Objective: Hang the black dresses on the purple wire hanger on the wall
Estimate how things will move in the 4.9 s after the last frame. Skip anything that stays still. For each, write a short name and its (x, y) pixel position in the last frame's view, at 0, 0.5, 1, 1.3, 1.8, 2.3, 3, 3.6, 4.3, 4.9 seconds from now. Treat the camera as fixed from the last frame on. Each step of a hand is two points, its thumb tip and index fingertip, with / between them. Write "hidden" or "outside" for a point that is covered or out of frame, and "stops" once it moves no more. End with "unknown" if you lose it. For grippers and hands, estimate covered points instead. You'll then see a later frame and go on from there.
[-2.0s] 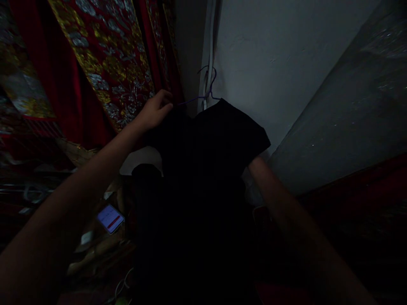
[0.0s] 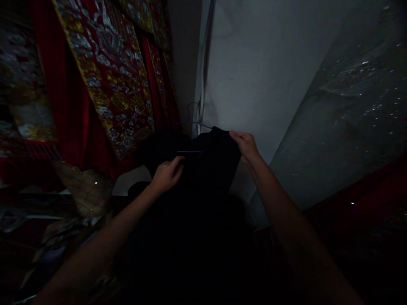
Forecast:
black short-sleeved dress: (194, 208) (192, 205) (202, 210) (206, 224) (194, 204) (205, 213) (194, 226) (197, 231) (197, 218) (187, 215)
purple wire hanger: (191, 127) (190, 117) (214, 115) (202, 142) (192, 110) (200, 127) stops
left hand: (183, 167)/(185, 160) (182, 168)/(184, 166) (188, 172)/(179, 162) (197, 192)/(195, 190) (189, 170)/(186, 169) (188, 184)/(190, 180) (193, 187)/(190, 185) (196, 195)/(195, 192) (196, 196)/(199, 194) (181, 126)/(180, 126)
right hand: (230, 132)/(229, 136) (235, 121)/(233, 129) (256, 133)/(253, 138) (248, 155)/(247, 157) (239, 115)/(237, 123) (245, 154)/(250, 152) (197, 187)/(196, 198) (194, 190)/(196, 201) (204, 132)/(204, 142) (198, 159)/(198, 168)

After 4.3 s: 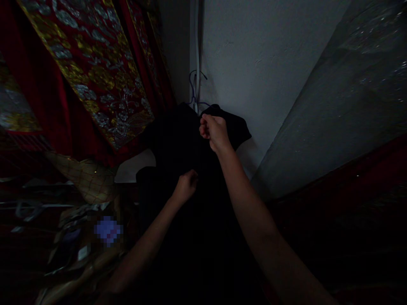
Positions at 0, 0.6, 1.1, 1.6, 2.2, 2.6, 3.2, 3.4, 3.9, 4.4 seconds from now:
black short-sleeved dress: (198, 199) (188, 197) (193, 207) (191, 226) (192, 205) (190, 210) (196, 202) (196, 202) (201, 197) (195, 192)
left hand: (197, 179)/(200, 177) (175, 105)/(174, 105) (159, 157)/(161, 161) (193, 155)/(193, 155) (171, 168)/(170, 173) (161, 131)/(164, 129) (160, 125)/(165, 123) (161, 126)/(166, 124) (169, 115)/(171, 110) (171, 111)/(170, 112)
right hand: (201, 111)/(202, 122) (197, 141)/(198, 151) (199, 163)/(200, 173) (186, 171)/(184, 169) (209, 131)/(215, 139) (209, 133)/(215, 141) (233, 119)/(237, 114) (234, 118)/(241, 110) unknown

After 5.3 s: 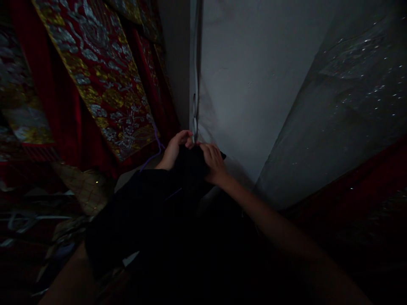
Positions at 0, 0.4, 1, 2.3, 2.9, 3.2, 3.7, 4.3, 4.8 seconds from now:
black short-sleeved dress: (169, 225) (197, 194) (196, 207) (199, 209) (190, 207) (192, 210) (186, 207) (196, 237) (197, 229)
purple wire hanger: (159, 156) (219, 110) (199, 122) stops
left hand: (186, 129)/(193, 134) (159, 149)/(175, 154) (183, 182)/(179, 176) (196, 198)/(195, 198) (198, 137)/(200, 139) (193, 136)/(195, 138) (153, 120)/(154, 123) (189, 161)/(190, 165) (197, 189)/(194, 195)
right hand: (195, 168)/(195, 144) (234, 141)/(242, 127) (213, 166)/(215, 164) (204, 141)/(201, 146) (202, 141)/(200, 149) (198, 144)/(197, 151) (196, 168)/(194, 175) (190, 180)/(192, 171) (204, 150)/(202, 147)

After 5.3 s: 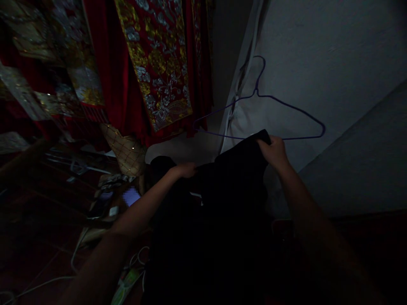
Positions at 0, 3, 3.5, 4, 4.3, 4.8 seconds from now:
black short-sleeved dress: (219, 216) (228, 183) (238, 177) (211, 214) (214, 208) (220, 184)
purple wire hanger: (256, 99) (263, 84) (303, 56) (218, 158) (202, 127) (245, 83)
left hand: (197, 167)/(200, 166) (214, 96)/(216, 93) (219, 100)/(218, 101) (221, 171)/(220, 175) (206, 122)/(201, 127) (221, 147)/(228, 137)

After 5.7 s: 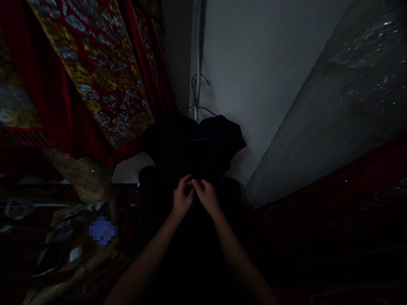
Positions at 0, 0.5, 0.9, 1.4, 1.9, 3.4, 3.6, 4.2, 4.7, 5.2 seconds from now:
black short-sleeved dress: (194, 203) (194, 207) (194, 206) (193, 206) (195, 209) (196, 200) (189, 202) (186, 205) (191, 211) (192, 235)
left hand: (195, 187)/(191, 176) (192, 188)/(190, 186) (191, 190)/(189, 189) (188, 189)/(185, 187) (190, 190)/(189, 190) (199, 183)/(198, 180) (196, 131)/(201, 123) (165, 98)/(171, 107) (157, 159)/(159, 163) (191, 155)/(194, 163)
right hand: (193, 181)/(197, 188) (195, 184)/(196, 189) (191, 173)/(192, 179) (189, 189)/(192, 193) (192, 187)/(195, 192) (204, 126)/(204, 134) (203, 127)/(203, 135) (202, 152)/(201, 157) (199, 164)/(200, 170) (189, 176)/(188, 167)

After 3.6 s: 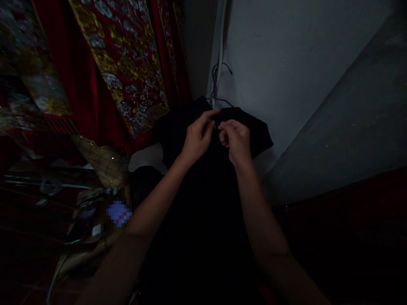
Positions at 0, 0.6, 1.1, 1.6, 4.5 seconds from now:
black short-sleeved dress: (203, 195) (199, 198) (203, 204) (205, 227) (206, 187)
left hand: (215, 124)/(221, 116) (184, 88)/(189, 98) (171, 151)/(173, 155) (207, 148)/(209, 157) (181, 110)/(184, 111)
right hand: (222, 120)/(221, 128) (217, 147)/(216, 152) (214, 158)/(214, 165) (203, 170)/(202, 161) (275, 114)/(253, 117)

